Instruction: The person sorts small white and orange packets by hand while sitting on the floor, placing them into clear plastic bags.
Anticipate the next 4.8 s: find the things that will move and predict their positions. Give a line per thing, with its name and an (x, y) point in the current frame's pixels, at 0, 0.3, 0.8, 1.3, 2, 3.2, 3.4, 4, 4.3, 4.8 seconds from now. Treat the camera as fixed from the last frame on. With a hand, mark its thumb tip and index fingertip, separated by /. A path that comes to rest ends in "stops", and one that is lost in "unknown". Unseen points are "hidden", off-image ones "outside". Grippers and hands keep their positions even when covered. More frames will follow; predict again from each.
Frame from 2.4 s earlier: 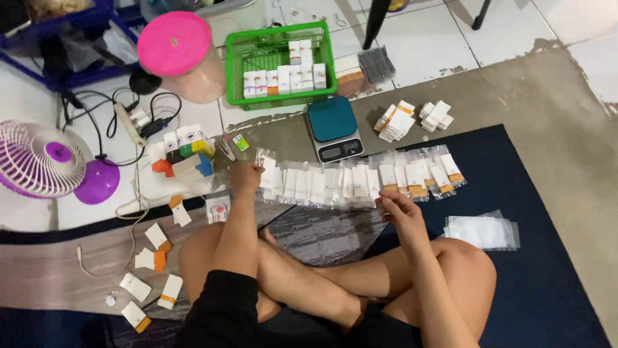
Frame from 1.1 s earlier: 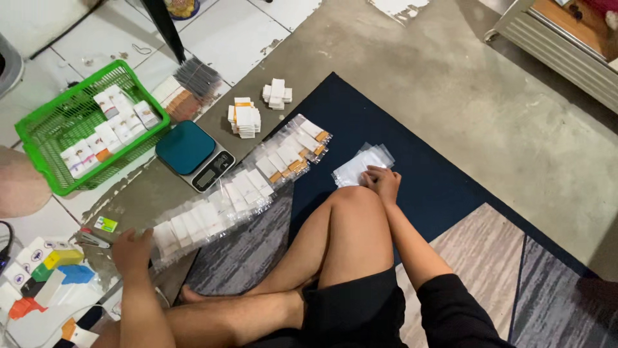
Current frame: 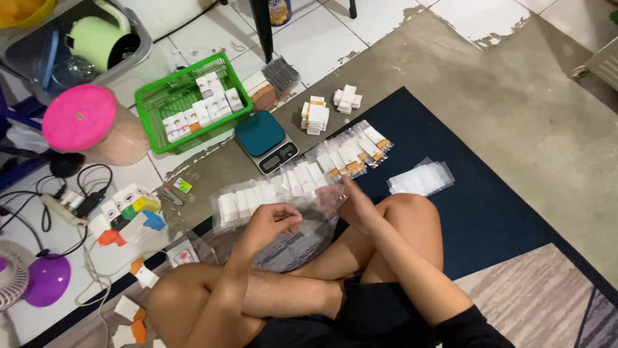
clear plastic bag: (326, 200) (314, 217) (301, 204) (305, 217) (280, 165) (262, 165) (266, 163) (265, 161) (259, 157) (244, 169)
small white paper packet: (348, 97) (348, 97) (348, 97) (348, 97) (348, 97) (375, 109) (396, 122) (394, 124) (347, 127) (289, 157)
left hand: (300, 220)/(299, 215) (290, 218)/(293, 218) (277, 201)/(282, 192) (288, 205)/(289, 204) (270, 171)/(270, 171) (263, 174)/(265, 176) (264, 173)/(265, 176) (264, 169)/(265, 169) (258, 163)/(255, 165) (243, 172)/(241, 175)
right hand: (346, 173)/(319, 191) (324, 201)/(324, 199) (325, 189)/(324, 187) (307, 207)/(308, 206) (338, 133)/(336, 133) (372, 107)/(374, 104) (396, 125)/(398, 122) (398, 127)/(401, 125) (348, 128)/(348, 123) (283, 157)/(279, 154)

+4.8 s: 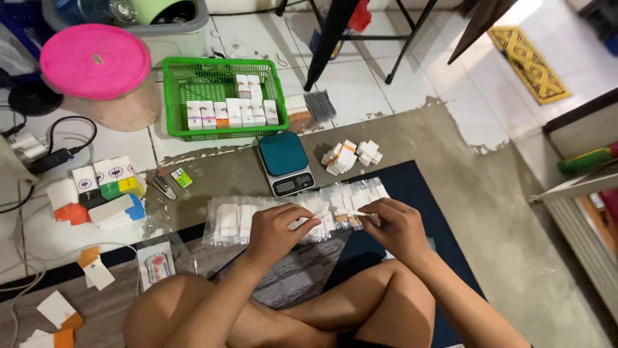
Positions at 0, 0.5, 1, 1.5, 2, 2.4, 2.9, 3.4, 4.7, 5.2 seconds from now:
clear plastic bag: (325, 217) (330, 228) (331, 230) (324, 235) (315, 217) (305, 222) (222, 215) stops
small white paper packet: (359, 214) (347, 228) (336, 226) (323, 237) (313, 220) (305, 224) (223, 216) stops
clear plastic bag: hidden hidden hidden hidden hidden (410, 250) (410, 250) (410, 250) (329, 234) (312, 244)
left hand: (317, 217)/(312, 218) (321, 227)/(318, 226) (321, 229)/(323, 223) (320, 222)/(319, 214) (315, 216)/(312, 209) (303, 216)/(301, 208) (221, 213)/(213, 222) (218, 216)/(200, 210) (334, 241)/(332, 236) (302, 238)/(303, 240)
right hand: (362, 215)/(359, 211) (362, 228)/(359, 227) (348, 220)/(343, 207) (342, 226)/(342, 218) (327, 223)/(334, 196) (322, 208)/(324, 200) (354, 229)/(352, 224) (423, 220)/(427, 216) (353, 221)/(341, 219) (343, 233)/(329, 231)

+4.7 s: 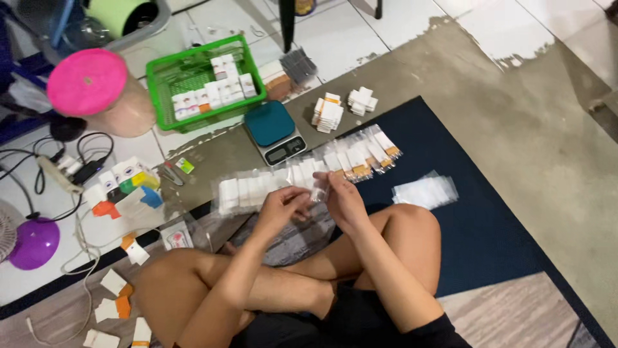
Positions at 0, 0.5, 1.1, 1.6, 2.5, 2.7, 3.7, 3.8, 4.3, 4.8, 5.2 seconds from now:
clear plastic bag: (315, 191) (301, 203) (300, 201) (302, 197) (289, 197) (287, 197) (283, 191) (283, 191) (285, 190) (284, 195) (280, 201)
small white paper packet: (362, 100) (362, 100) (362, 100) (362, 100) (361, 102) (361, 102) (269, 182) (263, 186) (283, 176) (286, 171) (298, 168)
left hand: (309, 196)/(310, 191) (280, 199)/(282, 200) (282, 192)/(284, 201) (288, 196)/(291, 197) (283, 195)/(282, 195) (280, 192)/(276, 193) (256, 197)/(251, 197) (253, 197)/(251, 198) (245, 194)/(250, 192) (244, 193)/(253, 191) (241, 187)/(250, 189)
right hand: (331, 173)/(320, 175) (319, 187)/(310, 188) (306, 196)/(306, 208) (313, 194)/(312, 192) (363, 103)/(365, 94) (362, 104)/(366, 95) (263, 185)/(264, 180) (259, 187)/(257, 183) (277, 181)/(280, 179) (277, 172)/(279, 170) (294, 173)/(295, 167)

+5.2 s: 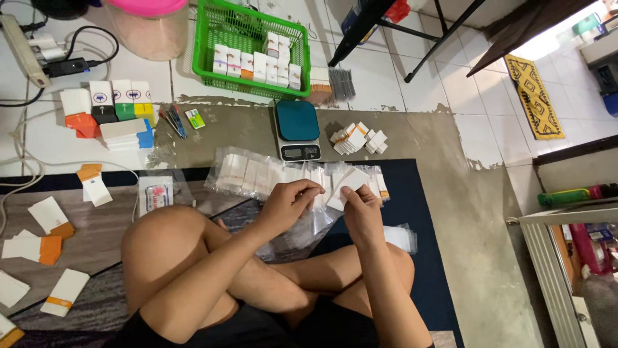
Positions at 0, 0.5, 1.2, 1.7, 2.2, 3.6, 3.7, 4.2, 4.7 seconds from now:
clear plastic bag: (321, 211) (319, 208) (327, 207) (319, 208) (310, 191) (234, 166) (237, 164) (229, 168) (229, 168)
small white paper packet: (349, 188) (343, 185) (327, 207) (317, 209) (309, 194) (235, 167) (238, 164) (229, 168) (229, 168)
clear plastic bag: hidden hidden hidden (399, 239) (399, 239) (402, 238) (402, 237) (418, 237) (349, 220)
left hand: (317, 188)/(323, 193) (319, 195)/(323, 197) (322, 197)/(321, 193) (325, 197)/(323, 194) (309, 188)/(308, 182) (260, 180)/(246, 165) (262, 178)/(248, 163) (289, 178)/(290, 172) (337, 214)/(335, 213)
right hand: (345, 191)/(345, 185) (338, 188)/(340, 191) (343, 195)/(348, 191) (329, 211)/(347, 188) (321, 186)/(326, 182) (398, 238)/(405, 239) (399, 242)/(402, 245) (412, 228)/(414, 227) (363, 216)/(349, 207)

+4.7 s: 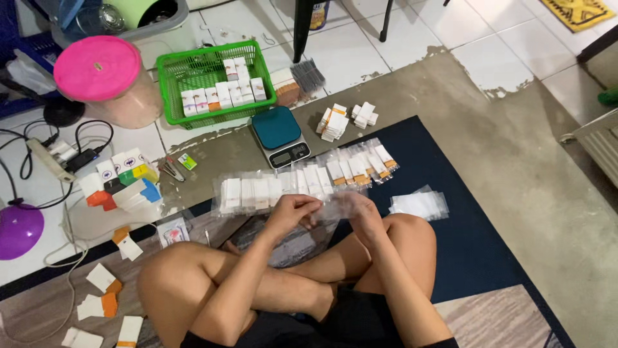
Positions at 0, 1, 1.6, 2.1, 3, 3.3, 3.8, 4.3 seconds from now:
clear plastic bag: (333, 207) (322, 188) (316, 182) (308, 190) (320, 199) stops
small white paper packet: (365, 113) (365, 113) (365, 113) (365, 113) (365, 119) (387, 130) (414, 154) (413, 151)
left hand: (321, 204)/(321, 204) (307, 187)/(310, 189) (306, 176)/(305, 172) (292, 176)/(297, 177) (309, 182)/(312, 184) (308, 183)/(308, 185) (311, 189)/(313, 190) (311, 188)/(313, 189)
right hand: (347, 198)/(335, 194) (338, 189)/(336, 193) (328, 180)/(326, 183) (315, 184)/(310, 183) (369, 117)/(365, 110) (393, 125)/(392, 125) (416, 156)/(418, 151) (417, 152)/(418, 153)

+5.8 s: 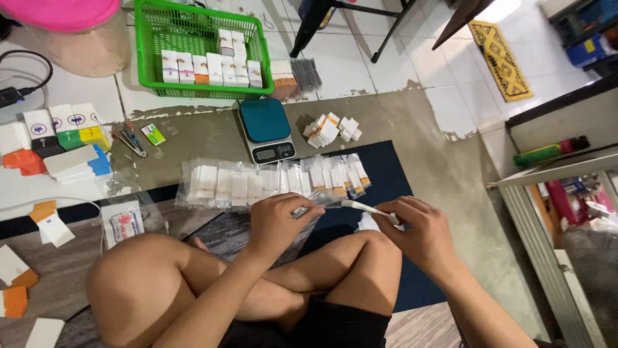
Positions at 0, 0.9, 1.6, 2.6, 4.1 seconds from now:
clear plastic bag: (330, 205) (336, 221) (321, 222) (329, 224) (200, 175)
small white paper packet: (367, 208) (348, 220) (320, 226) (327, 225) (204, 175)
left hand: (320, 209)/(314, 209) (330, 219)/(330, 215) (320, 205)/(320, 204) (329, 222)/(326, 215) (208, 185)/(190, 175)
right hand: (379, 210)/(377, 208) (353, 216)/(350, 212) (335, 206)/(333, 202) (349, 208)/(350, 209) (393, 203)/(396, 199)

